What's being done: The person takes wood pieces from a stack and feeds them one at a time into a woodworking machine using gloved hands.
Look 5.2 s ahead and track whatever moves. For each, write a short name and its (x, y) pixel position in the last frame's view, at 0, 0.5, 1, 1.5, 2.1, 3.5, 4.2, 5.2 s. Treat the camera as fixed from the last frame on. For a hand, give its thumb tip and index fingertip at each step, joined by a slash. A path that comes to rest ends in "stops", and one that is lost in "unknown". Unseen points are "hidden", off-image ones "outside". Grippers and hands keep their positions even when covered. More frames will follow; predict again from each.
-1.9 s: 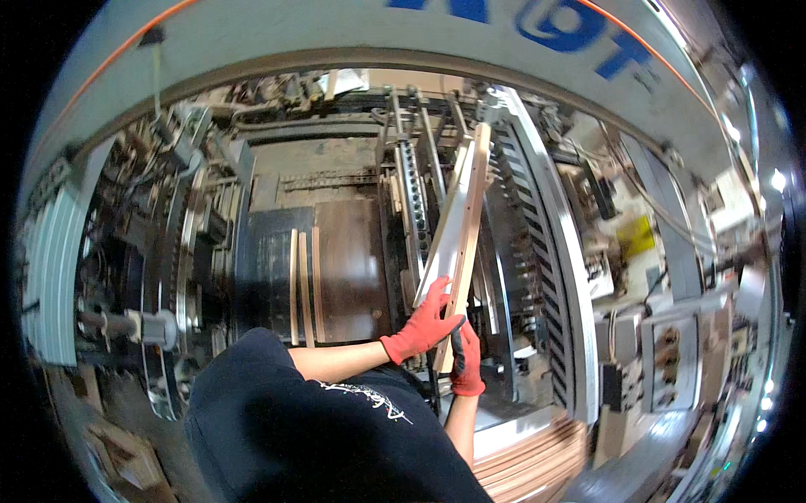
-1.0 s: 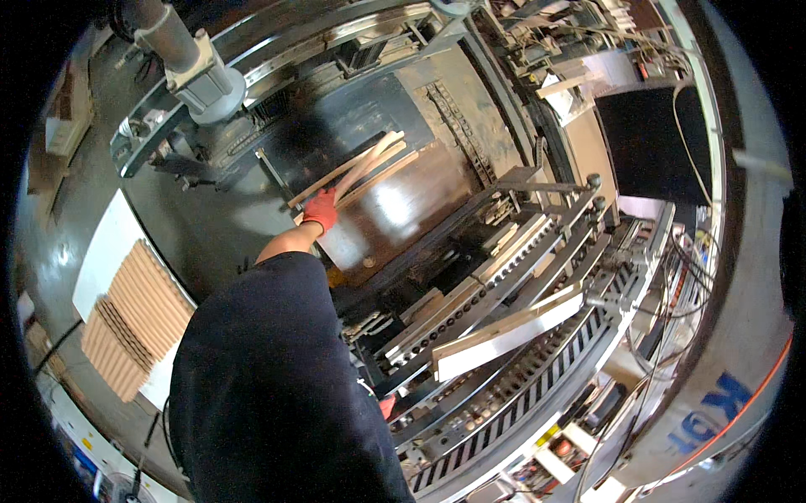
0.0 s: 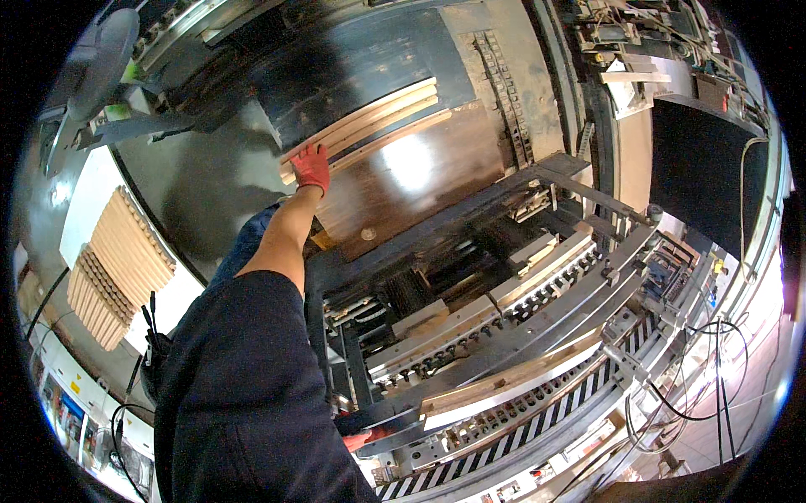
narrow light wood strip: (356, 128) (385, 140) stops
narrow light wood strip: hidden hidden hidden (311, 444) (459, 458) hidden hidden hidden
left hand: (322, 157)/(321, 149) (353, 234)/(356, 217) (512, 260)/(530, 237) (502, 369)/(527, 355) (482, 375)/(517, 349) (485, 375)/(516, 354) (535, 363)/(540, 330) (537, 352)/(530, 327)
right hand: (367, 402)/(366, 395) (352, 416)/(350, 408) (333, 453)/(337, 457) (286, 421)/(291, 430) (350, 456)/(365, 462) (425, 385)/(427, 374) (441, 419)/(432, 416) (439, 421)/(438, 416)

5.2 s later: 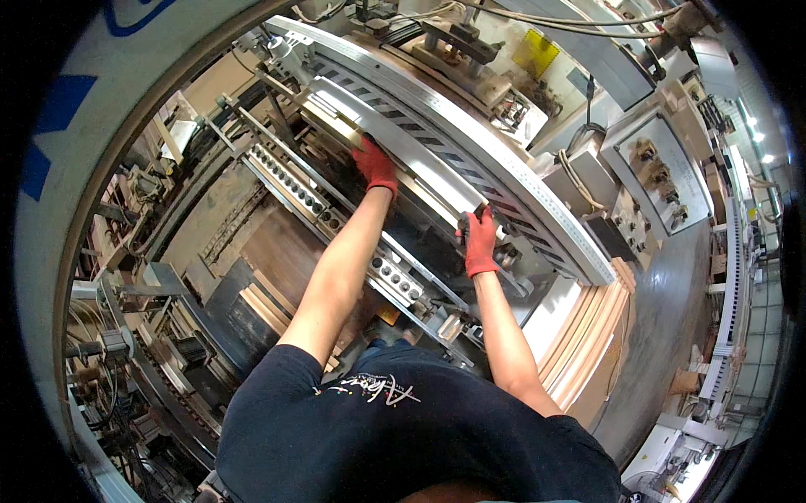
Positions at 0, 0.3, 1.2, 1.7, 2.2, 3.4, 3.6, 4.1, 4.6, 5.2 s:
long white wooden jig: (397, 157) (396, 165) (392, 159) (396, 154) (380, 156) (384, 155) (400, 151) (402, 158) (393, 161) (392, 158)
left hand: (363, 135)/(354, 146) (364, 144)/(359, 156) (358, 136)/(350, 151) (358, 138)/(354, 152) (342, 139)/(339, 155) (350, 132)/(347, 146) (359, 134)/(354, 149) (365, 137)/(362, 147) (349, 217)/(355, 219) (320, 256)/(313, 243)
right hand: (471, 211)/(470, 209) (461, 219)/(467, 218) (471, 216)/(469, 217) (471, 222)/(471, 218) (418, 291)/(422, 275) (424, 283)/(426, 277) (430, 282)/(435, 280) (430, 286)/(434, 279) (450, 253)/(458, 254) (463, 207)/(462, 217)

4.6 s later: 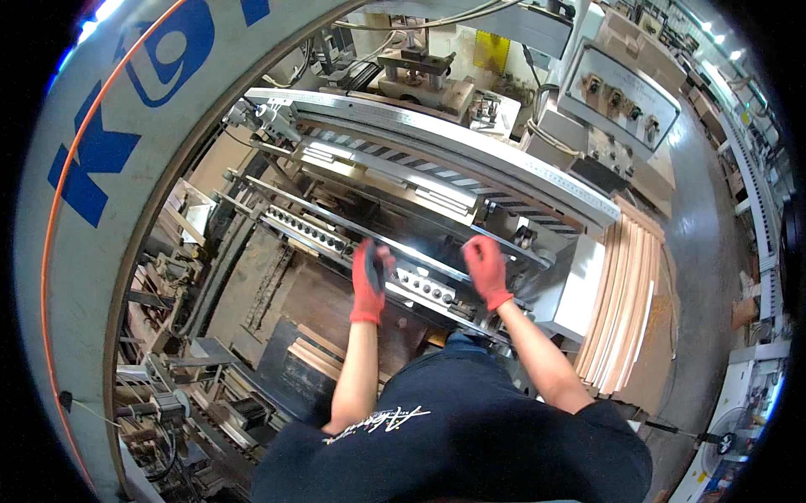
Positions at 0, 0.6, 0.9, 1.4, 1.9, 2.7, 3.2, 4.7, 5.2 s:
long white wooden jig: (390, 182) (389, 180) (359, 213) (345, 213) (354, 221) (360, 227) stops
narrow light wood strip: hidden hidden hidden (359, 202) (401, 223) (321, 295) (343, 367) (346, 362) hidden
left hand: (367, 243)/(373, 243) (350, 284)/(341, 275) (404, 244)/(363, 234) (391, 260)/(354, 244) (398, 257)/(367, 238) (357, 313)/(346, 310) (358, 364)/(358, 367) (379, 352)/(371, 357) (297, 307)/(274, 302)
right hand: (467, 248)/(475, 247) (467, 205)/(469, 214) (421, 276)/(421, 280) (397, 252)/(402, 237) (428, 270)/(424, 258) (463, 301)/(458, 286) (486, 297)/(485, 278) (491, 305)/(491, 283) (476, 322)/(481, 319)

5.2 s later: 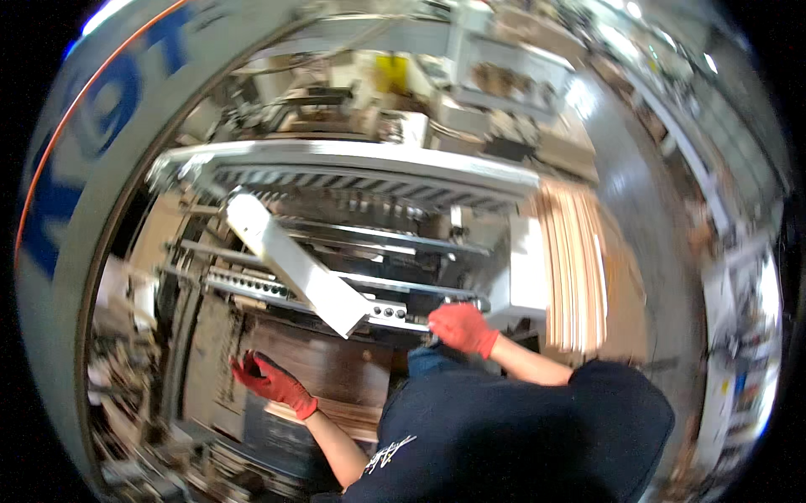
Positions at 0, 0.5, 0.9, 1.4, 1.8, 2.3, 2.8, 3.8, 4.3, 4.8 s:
long white wooden jig: (296, 267) (296, 267) (296, 267) (296, 267) (298, 265) (291, 263) (285, 260) (292, 256) (307, 233) (333, 207)
narrow light wood strip: hidden (549, 269) (539, 265) (532, 270) (571, 225) (363, 231) (296, 236) hidden hidden hidden
left hand: (259, 355)/(236, 354) (304, 308)/(278, 297) (313, 309)/(287, 294) (313, 313)/(289, 297) (318, 286)/(283, 275) (323, 270)/(288, 262) (310, 270)/(281, 265) (328, 258)/(293, 251) (292, 239)/(272, 246) (314, 194)/(297, 225)
right hand: (438, 327)/(443, 324) (541, 312)/(544, 302) (532, 314)/(542, 305) (519, 311)/(531, 299) (542, 306)/(559, 298) (447, 309)/(447, 283) (342, 275)/(341, 261) (361, 288)/(366, 287) (378, 250)/(390, 246) (413, 210)/(411, 216)

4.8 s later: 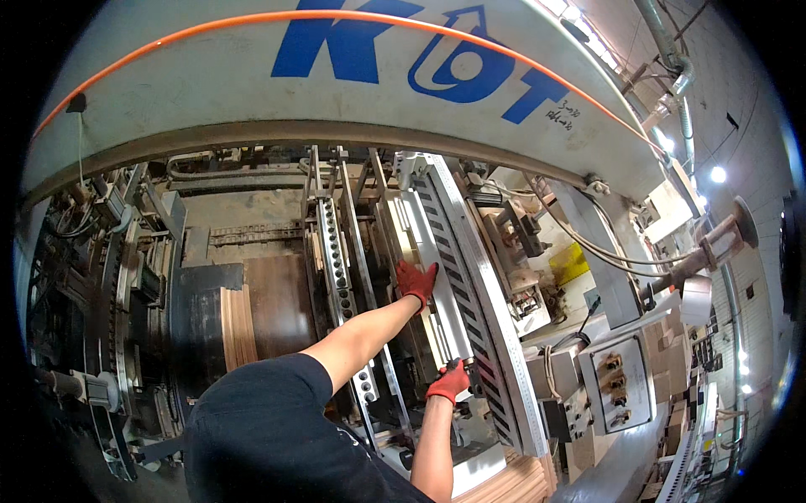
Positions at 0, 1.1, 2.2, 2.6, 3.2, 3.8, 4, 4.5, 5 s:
long white wooden jig: (431, 287) (419, 287) (404, 274) (413, 281) (421, 281) (425, 280) (433, 285) (426, 280) (380, 284)
left hand: (434, 264)/(398, 260) (400, 244)/(395, 254) (394, 240)/(384, 254) (402, 244)/(390, 257) (407, 252)/(396, 261) (412, 254)/(400, 263) (413, 255)/(401, 262) (380, 310)/(373, 299) (382, 346)/(365, 307)
right hand: (462, 357)/(456, 358) (439, 359)/(456, 358) (372, 395)/(386, 382) (375, 395)/(384, 381) (385, 396)/(391, 387) (386, 397)/(395, 390) (391, 391)/(401, 387) (469, 355)/(461, 358) (355, 386)/(362, 378)

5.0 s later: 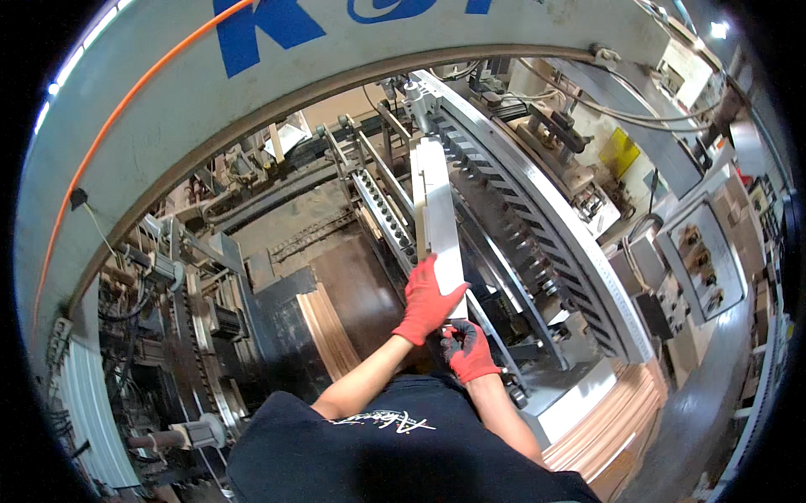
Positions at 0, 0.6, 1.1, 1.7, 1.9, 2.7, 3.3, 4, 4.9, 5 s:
long white wooden jig: (440, 229) (419, 216) (432, 224) (434, 234) (434, 240) stops
narrow light wood strip: hidden (444, 222) (466, 242) (490, 283) (461, 258) (334, 328) (343, 338) (341, 333) hidden hidden
left hand: (461, 288)/(433, 256) (435, 305)/(406, 264) (446, 301)/(422, 261) (457, 307)/(436, 273) (485, 344)/(477, 311) (351, 342)/(348, 342) (358, 369)/(356, 370) (365, 343)/(359, 341) (401, 256)/(393, 236) (412, 262)/(406, 241)
right hand: (447, 337)/(452, 327) (449, 282)/(466, 272) (473, 305)/(479, 300) (482, 371)/(479, 351) (476, 373)/(471, 353) (493, 364)/(500, 349) (502, 371)/(515, 358) (494, 368)/(506, 359) (545, 437)/(563, 430) (541, 442)/(559, 433)

